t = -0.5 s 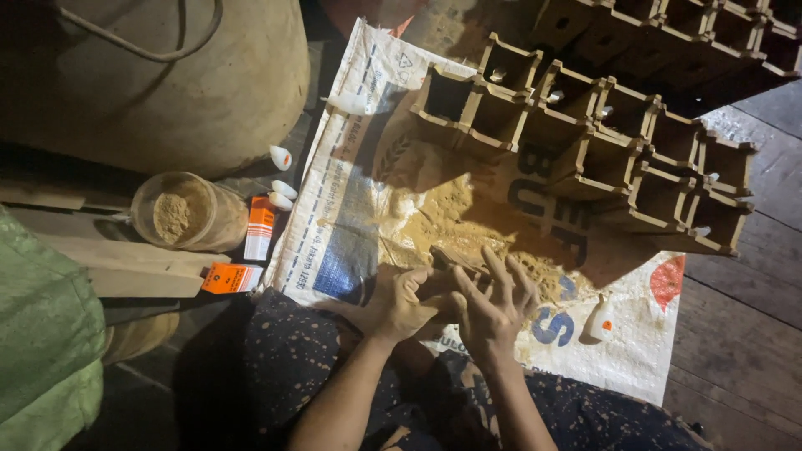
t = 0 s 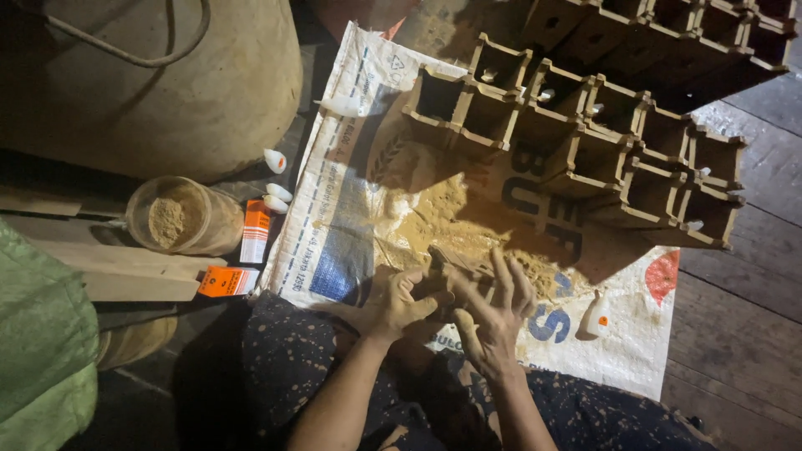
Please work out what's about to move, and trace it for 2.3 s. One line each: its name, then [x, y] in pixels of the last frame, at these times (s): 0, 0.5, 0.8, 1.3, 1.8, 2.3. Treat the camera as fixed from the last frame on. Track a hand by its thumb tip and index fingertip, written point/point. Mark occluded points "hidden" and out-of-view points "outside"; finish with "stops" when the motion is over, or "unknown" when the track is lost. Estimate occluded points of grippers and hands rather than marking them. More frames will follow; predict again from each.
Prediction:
small white glue bottle with orange label: [598, 317] [598, 317] [592, 310] [593, 315] [617, 302] [637, 234]
left hand: [440, 302]/[446, 285] [443, 303]/[447, 291] [439, 283]/[433, 274] [453, 284]/[442, 272] stops
right hand: [450, 304]/[448, 276] [458, 306]/[452, 281] [577, 302]/[598, 296] [579, 319]/[605, 320] [604, 303]/[619, 305] [622, 246]/[633, 240]

